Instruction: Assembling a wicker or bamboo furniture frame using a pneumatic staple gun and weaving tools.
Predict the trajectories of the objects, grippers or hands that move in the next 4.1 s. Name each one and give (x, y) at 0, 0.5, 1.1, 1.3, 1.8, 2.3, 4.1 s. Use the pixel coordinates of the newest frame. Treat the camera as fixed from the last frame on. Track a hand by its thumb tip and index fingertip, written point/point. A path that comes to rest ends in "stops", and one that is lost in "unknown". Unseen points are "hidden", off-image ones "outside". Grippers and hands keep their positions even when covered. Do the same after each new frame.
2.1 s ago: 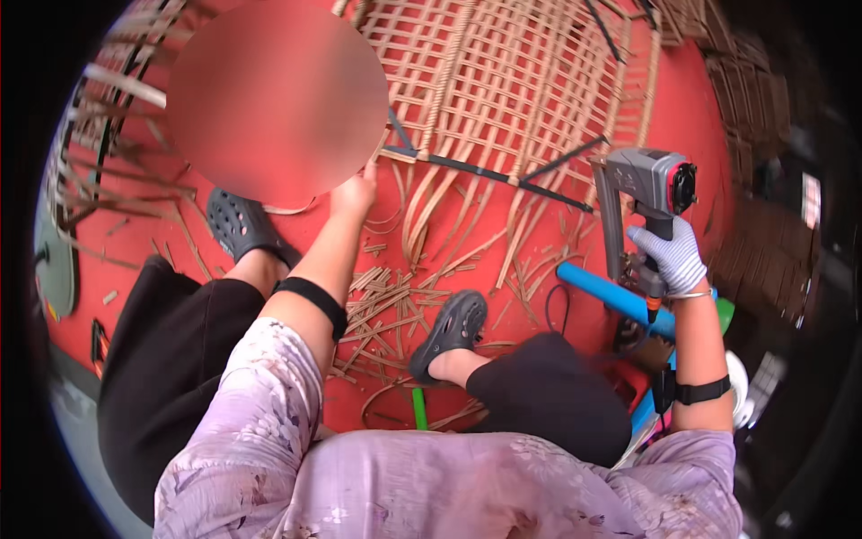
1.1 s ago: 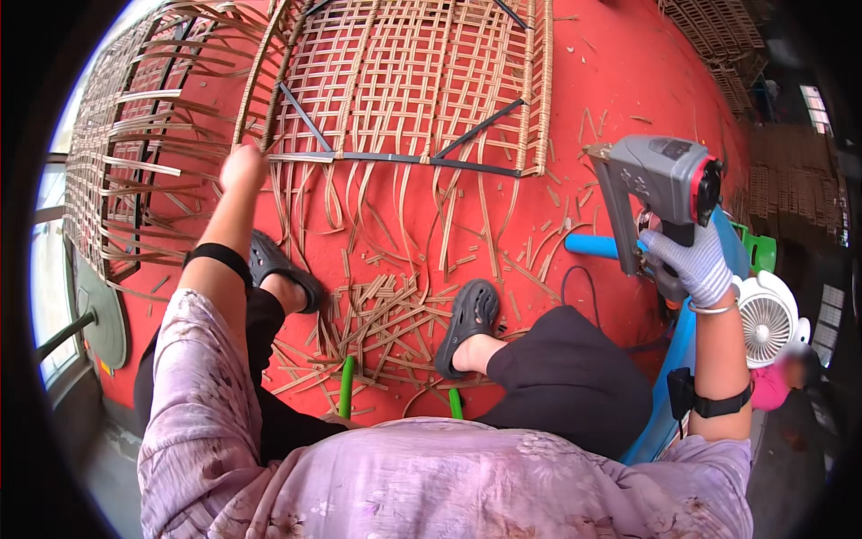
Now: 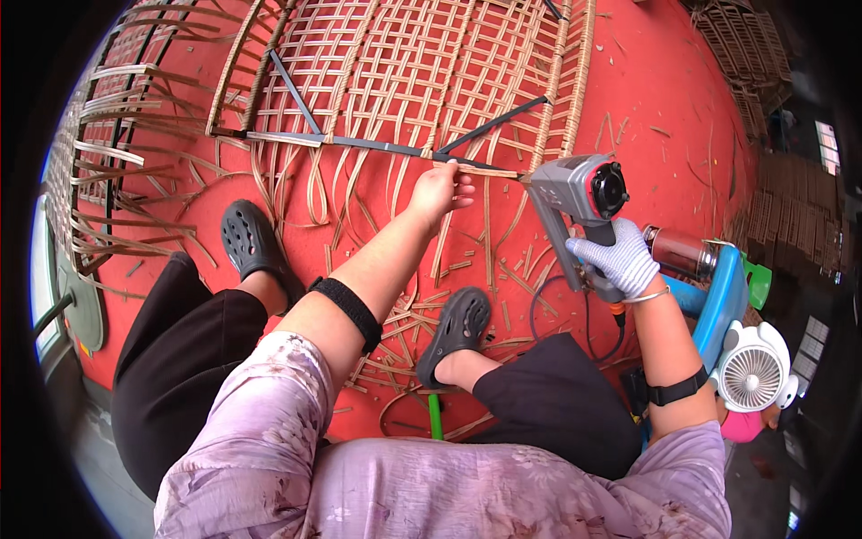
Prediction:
grey pneumatic staple gun: (576, 202) (572, 194) (549, 174) (555, 176) (542, 184) (543, 181) (498, 170)
short wicker strip: (485, 171) (462, 164) (482, 167) (485, 164) (479, 166) (479, 168) (459, 161)
left hand: (460, 164)/(464, 173) (461, 161)/(459, 162) (471, 161)/(470, 165) (464, 157)/(463, 161) (464, 160)/(465, 164) (459, 162)/(461, 165) (451, 160)/(446, 161)
right hand: (570, 243)/(582, 245) (564, 235)/(573, 236) (542, 210)/(553, 210) (545, 212)/(552, 207) (532, 219)/(540, 213) (531, 212)/(539, 211) (493, 198)/(501, 194)

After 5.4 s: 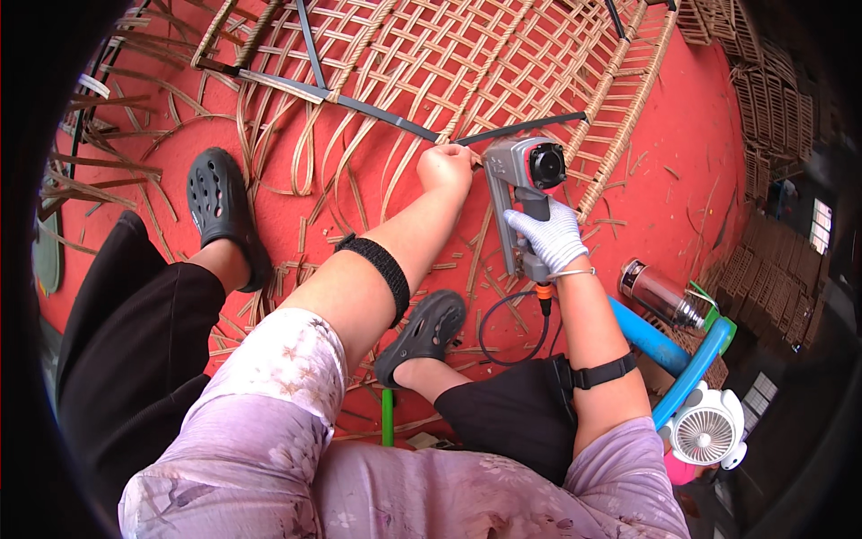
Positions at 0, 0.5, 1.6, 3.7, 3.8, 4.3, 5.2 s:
grey pneumatic staple gun: (524, 181) (518, 176) (512, 173) (611, 482) stops
left hand: (466, 147)/(473, 156) (464, 151)/(468, 159) (463, 149)/(466, 157) outside outside (154, 532)/(136, 508) (157, 536)/(129, 506)
right hand: (507, 215)/(517, 209) (501, 212)/(510, 206) (499, 209)/(510, 201) (632, 468)/(632, 469) (661, 476)/(662, 471) (521, 320)/(532, 312) (496, 172)/(503, 165)

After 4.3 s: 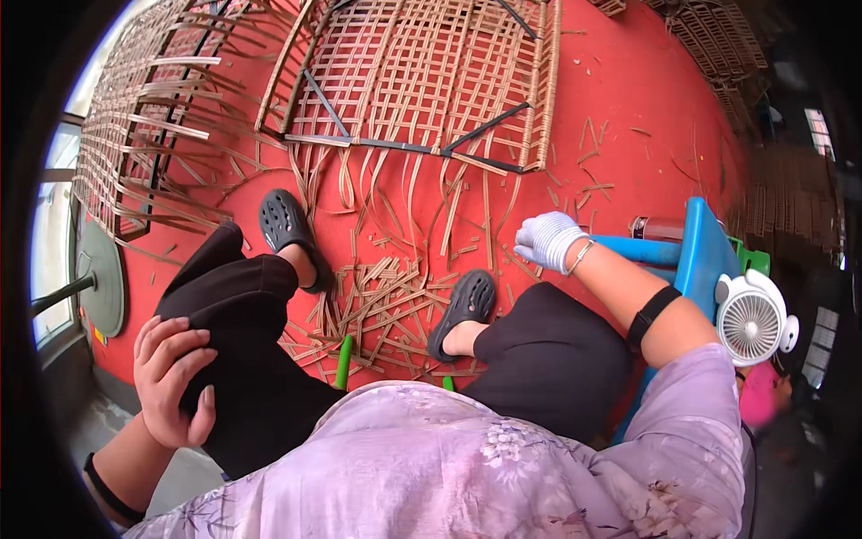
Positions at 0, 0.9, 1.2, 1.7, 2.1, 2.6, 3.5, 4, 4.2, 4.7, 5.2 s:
metal scissors: hidden hidden hidden hidden hidden hidden hidden (683, 448) (704, 410) (591, 203) (489, 171)
left hand: (204, 400)/(200, 359) (202, 422)/(186, 392) (202, 423)/(185, 393) (200, 429)/(188, 390) (186, 391)/(186, 350) (209, 374)/(216, 338) (208, 374)/(213, 351) (209, 371)/(212, 350) (222, 369)/(220, 348) (414, 211)/(405, 206) (436, 167)/(435, 172)
right hand: (516, 242)/(525, 238) (478, 166)/(482, 161) (472, 166)/(474, 159) (489, 177)/(490, 156) (589, 226)/(592, 209) (675, 431)/(670, 435) (644, 436)/(649, 434) (684, 445)/(682, 439) (719, 408)/(718, 405) (601, 233)/(615, 225) (506, 184)/(505, 174)

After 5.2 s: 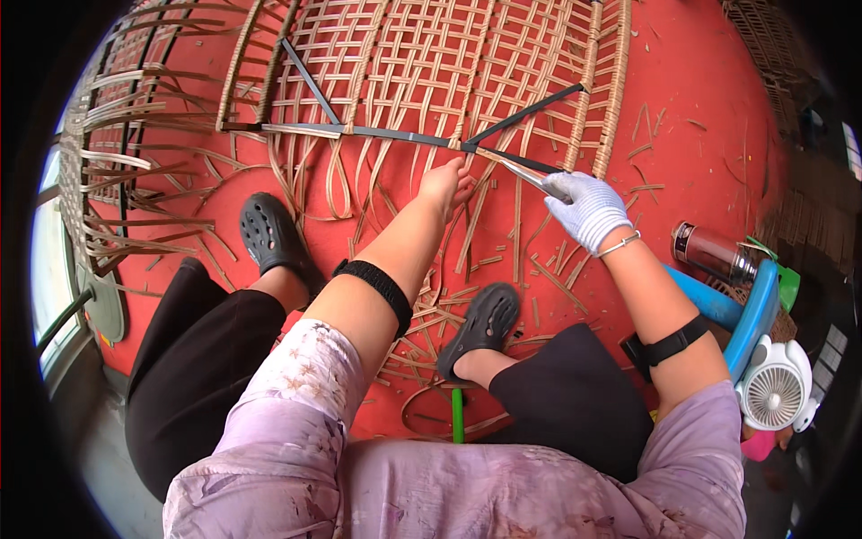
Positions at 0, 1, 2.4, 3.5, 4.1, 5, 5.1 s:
metal scissors: (532, 179) (511, 168) (508, 166) (507, 168) (505, 174) (514, 188) (506, 187)
left hand: (461, 160)/(461, 163) (468, 143)/(466, 145) (480, 152)/(478, 149) (482, 152)/(480, 149) (480, 151)/(478, 150) stops
right hand: (554, 201)/(552, 185) (533, 189)/(533, 180) (530, 189)/(530, 179) (529, 190)/(531, 183) (522, 198)/(524, 188) (513, 204)/(528, 198) (509, 205)/(523, 209)

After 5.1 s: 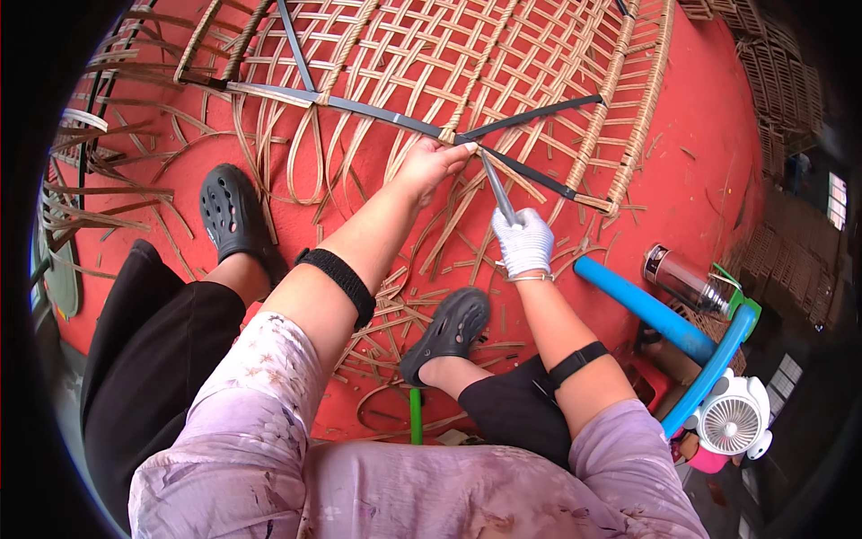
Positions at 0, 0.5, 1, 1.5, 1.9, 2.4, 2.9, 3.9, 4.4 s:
metal scissors: (500, 193) (502, 190) (494, 187) (495, 185) (485, 189) (592, 145) (548, 151) (531, 88) (521, 88)
left hand: (474, 149)/(474, 142) (476, 149)/(475, 145) (477, 150)/(475, 144) (481, 151)/(479, 145) (477, 147)/(479, 144) (471, 147)/(472, 146) (459, 151)/(460, 151) (454, 154)/(450, 152) (450, 153)/(448, 152)
right hand: (500, 213)/(513, 218) (498, 209)/(511, 220) (482, 198)/(490, 218) (483, 197)/(491, 211) (467, 195)/(472, 222) (573, 132)/(547, 160) (519, 170)/(524, 188) (528, 110)/(539, 102) (521, 111)/(539, 107)

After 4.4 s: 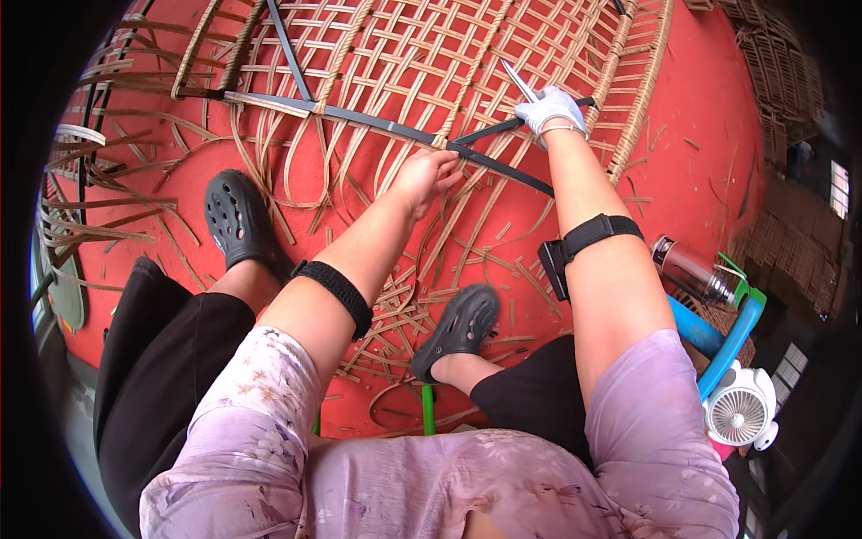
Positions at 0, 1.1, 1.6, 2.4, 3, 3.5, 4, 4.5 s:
metal scissors: (523, 85) (521, 93) (537, 123) (549, 172) (493, 130) (514, 158) (669, 347) outside
short wicker strip: hidden hidden hidden hidden hidden (478, 187) (658, 363) outside
left hand: (455, 152)/(452, 151) (453, 155)/(448, 156) (451, 154)/(450, 152) (443, 195)/(443, 200) (437, 193)/(439, 199) (469, 178)/(482, 188) (691, 355)/(696, 328) outside
right hand: (523, 107)/(540, 103) (529, 115)/(537, 115) (533, 142)/(542, 151) (529, 185)/(524, 192) (499, 156)/(504, 154) (494, 177)/(495, 182) (618, 383)/(600, 367) outside

